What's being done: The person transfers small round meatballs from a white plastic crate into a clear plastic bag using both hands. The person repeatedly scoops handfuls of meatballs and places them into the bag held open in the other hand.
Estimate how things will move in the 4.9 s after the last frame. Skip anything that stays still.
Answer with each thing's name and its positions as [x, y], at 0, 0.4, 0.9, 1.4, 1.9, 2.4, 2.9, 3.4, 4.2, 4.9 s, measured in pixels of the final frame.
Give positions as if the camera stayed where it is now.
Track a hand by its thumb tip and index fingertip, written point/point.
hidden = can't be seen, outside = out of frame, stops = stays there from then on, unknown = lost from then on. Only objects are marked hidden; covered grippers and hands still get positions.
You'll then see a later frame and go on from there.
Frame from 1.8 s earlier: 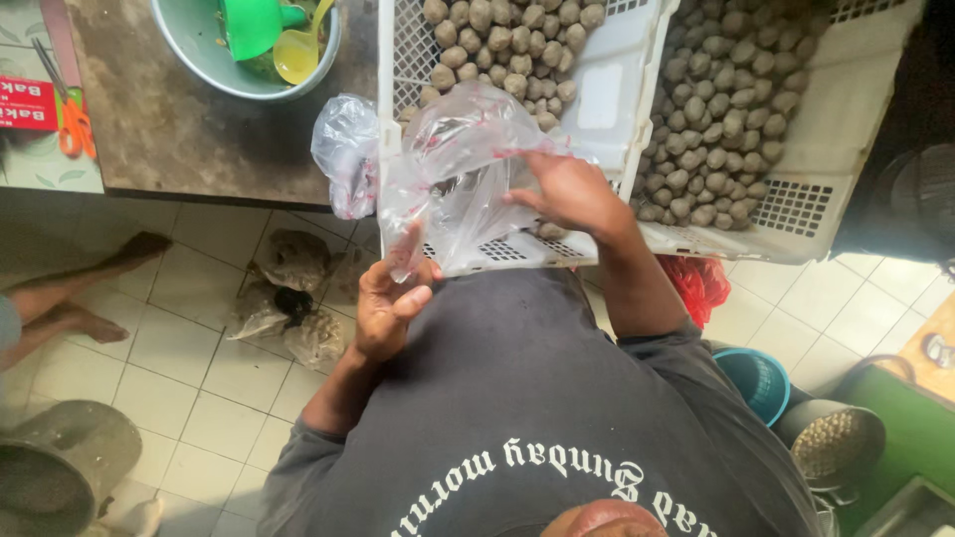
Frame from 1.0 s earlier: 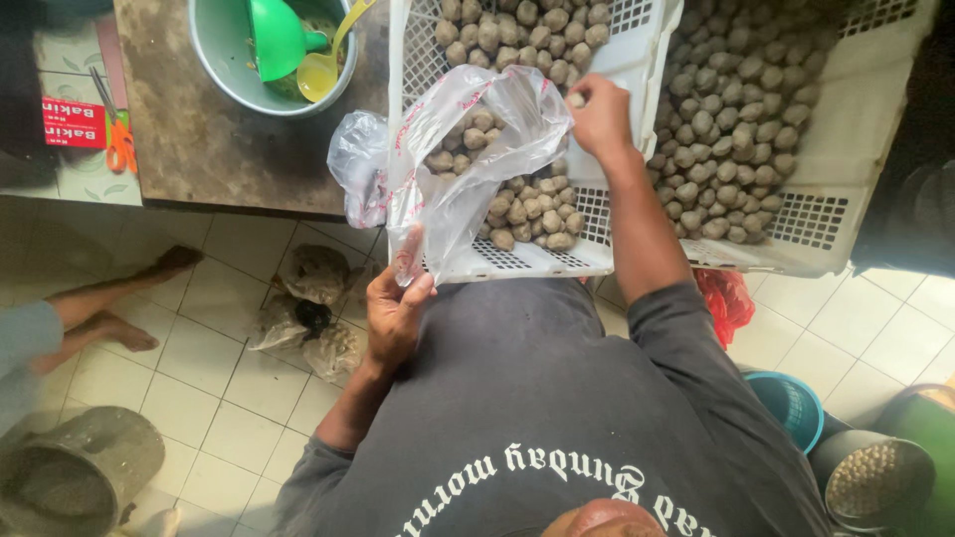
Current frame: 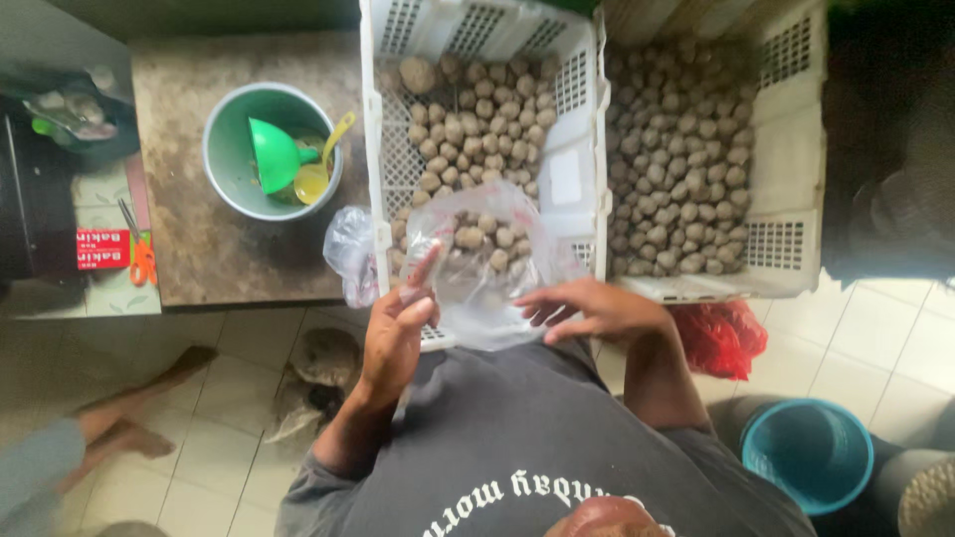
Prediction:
clear plastic bag with red print: [485, 265] [492, 269] [492, 263] [485, 259] [495, 266] [491, 247] [487, 265] stops
small round meatball: hidden hidden hidden hidden [533, 137] [475, 274] hidden hidden hidden hidden
left hand: [426, 308]/[439, 288] [438, 340]/[443, 291] [436, 334]/[446, 291] [430, 344]/[437, 295] [430, 347]/[438, 305] [437, 347]/[444, 300] [414, 353]/[422, 305] [418, 352]/[424, 306] [420, 350]/[426, 302] [429, 345]/[431, 297]
right hand: [545, 328]/[520, 294] [521, 142]/[541, 130] [541, 141]/[539, 147] [529, 151]/[529, 144] [516, 128]/[535, 109] [496, 312]/[475, 266] [519, 141]/[524, 96] [509, 130]/[522, 119] [522, 120]/[534, 90] [520, 118]/[520, 103]

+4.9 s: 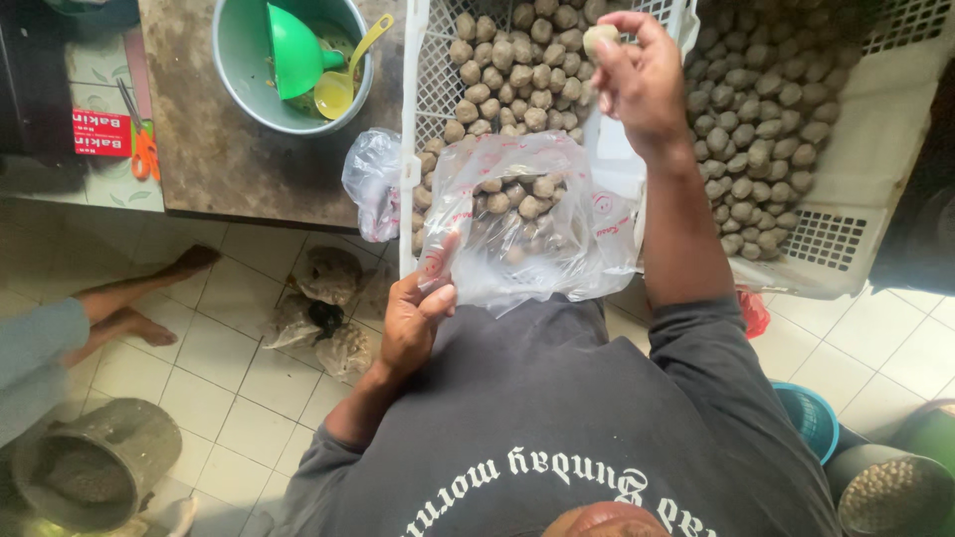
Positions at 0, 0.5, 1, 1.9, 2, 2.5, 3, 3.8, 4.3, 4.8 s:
clear plastic bag with red print: [525, 219] [526, 216] [518, 217] [528, 219] [524, 221] [522, 215] [532, 210] [538, 205] stops
left hand: [450, 294]/[456, 242] [449, 293]/[457, 239] [449, 295]/[454, 243] [453, 299]/[461, 244] [456, 299]/[463, 244] [463, 285]/[471, 233] [483, 247]/[498, 196] [495, 236]/[511, 186] [497, 233]/[516, 195] [501, 233]/[519, 198]
right hand: [591, 49]/[593, 30] [557, 74]/[545, 60] [505, 66]/[515, 41] [583, 55]/[583, 43] [546, 66]/[550, 43] [515, 86]/[517, 32] [571, 71]/[590, 21] [582, 88]/[588, 62] [589, 88]/[581, 73] [595, 94]/[580, 85]

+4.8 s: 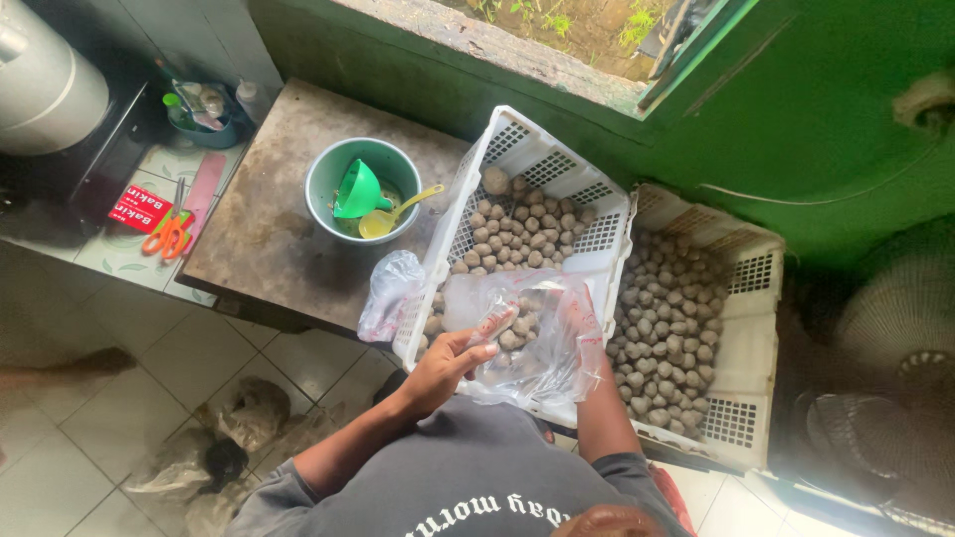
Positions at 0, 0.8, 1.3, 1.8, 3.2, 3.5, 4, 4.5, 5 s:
clear plastic bag with red print: [525, 334] [518, 332] [517, 334] [509, 320] [504, 325] [499, 329] [524, 342] [517, 308] [518, 314]
small round meatball: hidden hidden [595, 313] hidden hidden hidden [570, 367] [528, 359] [536, 410]
left hand: [494, 351]/[508, 331] [493, 353]/[509, 332] [492, 359]/[509, 332] [501, 352]/[518, 342] [492, 389]/[498, 379] [490, 393]/[503, 376] [501, 379]/[512, 363] [501, 369]/[512, 353] [489, 386]/[503, 359]
right hand: [560, 285]/[550, 277] [572, 279]/[556, 270] [609, 303]/[590, 289] [544, 349]/[520, 330] [590, 415]/[552, 424] [515, 332]/[505, 340] [582, 354]/[566, 352] [546, 356]/[523, 341] [557, 390]/[518, 383]

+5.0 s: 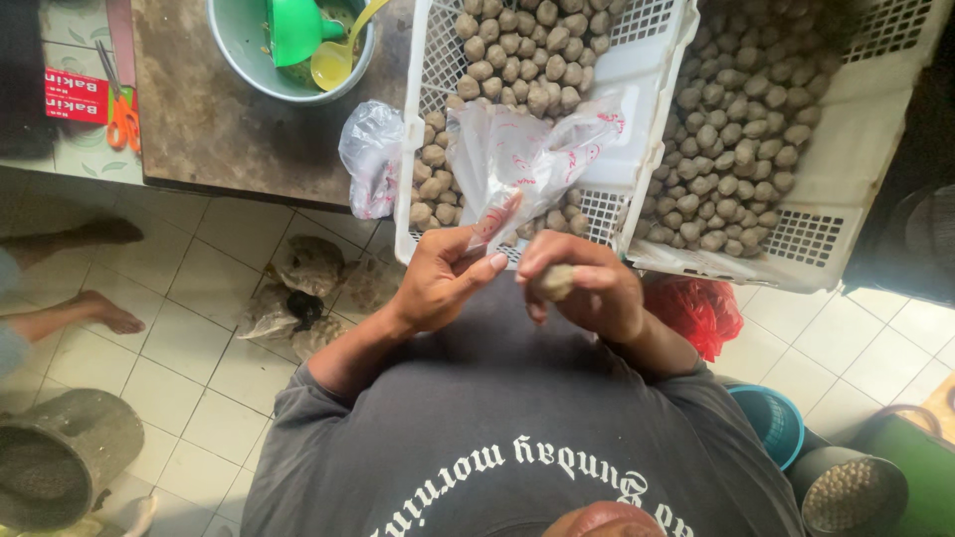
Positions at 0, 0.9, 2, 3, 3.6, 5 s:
clear plastic bag with red print: [525, 161] [518, 182] [497, 178] [517, 179] [509, 180] [505, 184]
small round meatball: hidden hidden hidden [625, 45] [564, 199] hidden
left hand: [497, 260]/[513, 221] [475, 275]/[468, 258] [443, 264]/[459, 223] [459, 253]/[473, 226] [451, 257]/[470, 232] [431, 254]/[442, 196]
right hand: [580, 255]/[532, 252] [634, 56]/[618, 41] [549, 166]/[530, 154] [622, 72]/[611, 69] [530, 206]/[546, 167] [562, 4]/outside

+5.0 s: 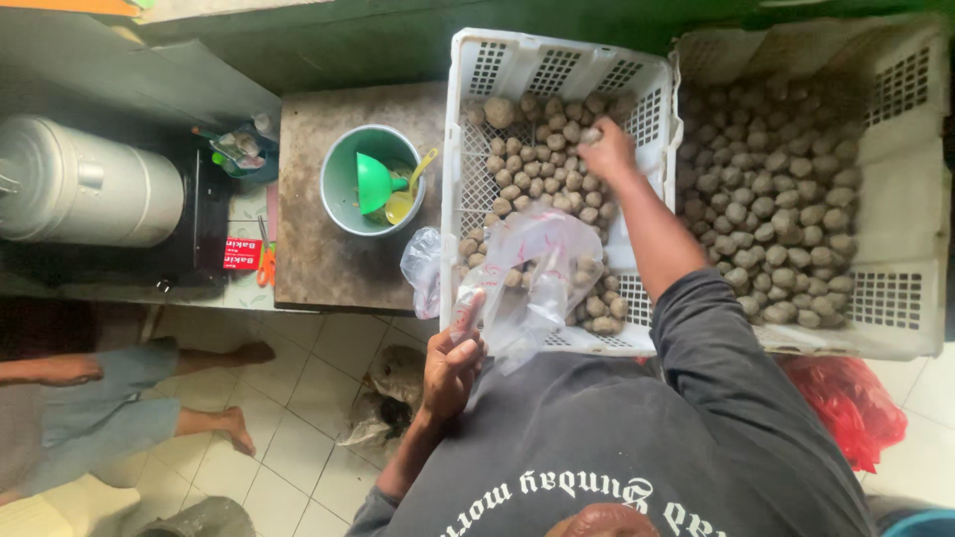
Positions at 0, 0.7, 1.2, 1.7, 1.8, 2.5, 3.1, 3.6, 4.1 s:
pair of round meatballs: hidden hidden hidden hidden hidden [560, 302] [531, 278] [567, 294] hidden
left hand: [469, 345]/[481, 297] [456, 356]/[468, 303] [466, 369]/[473, 328] [459, 369]/[472, 330] [458, 371]/[471, 326] [476, 357]/[492, 312] [480, 360]/[494, 310] [466, 353]/[480, 302] [462, 361]/[475, 310]
right hand: [574, 137]/[589, 105] [553, 276]/[550, 250] [525, 290]/[524, 269] [587, 207]/[584, 172] [590, 207]/[587, 169] [577, 314]/[560, 266] [516, 289]/[531, 269] [563, 298]/[572, 281] [607, 194]/[602, 198]

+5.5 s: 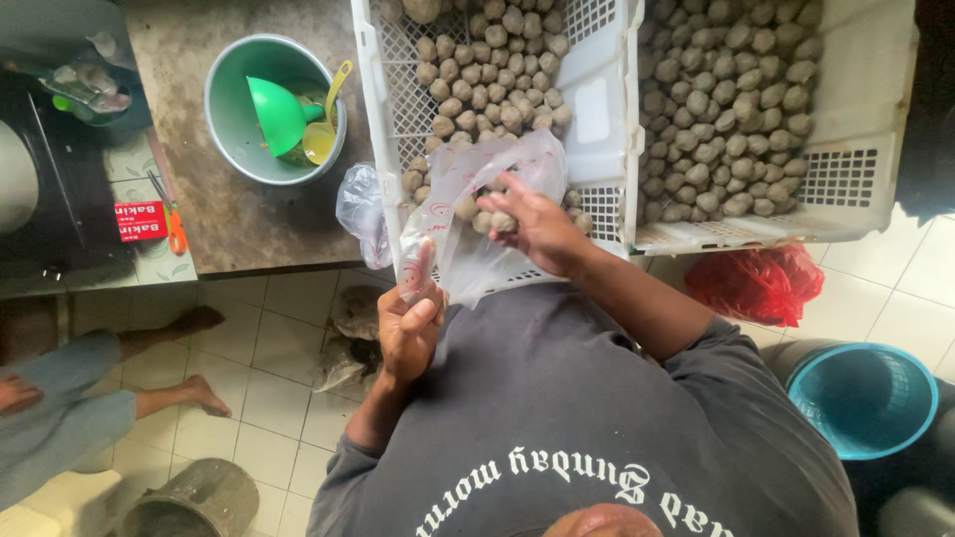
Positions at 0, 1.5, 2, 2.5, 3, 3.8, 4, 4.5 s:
clear plastic bag with red print: [485, 209] [490, 214] [491, 212] [466, 214] [483, 214] [488, 199] [476, 214] [493, 197]
left hand: [422, 309]/[428, 257] [422, 311]/[426, 254] [416, 305]/[422, 245] [400, 299]/[404, 237] [405, 311]/[411, 252] [432, 311]/[431, 254] [428, 314]/[429, 247] [445, 318]/[457, 260]
right hand: [503, 197]/[491, 187] [534, 69]/[543, 5] [525, 44]/[533, 35] [489, 192]/[482, 186] [537, 114]/[533, 84] [469, 224]/[472, 196] [517, 204]/[522, 180] [477, 263]/[482, 225]

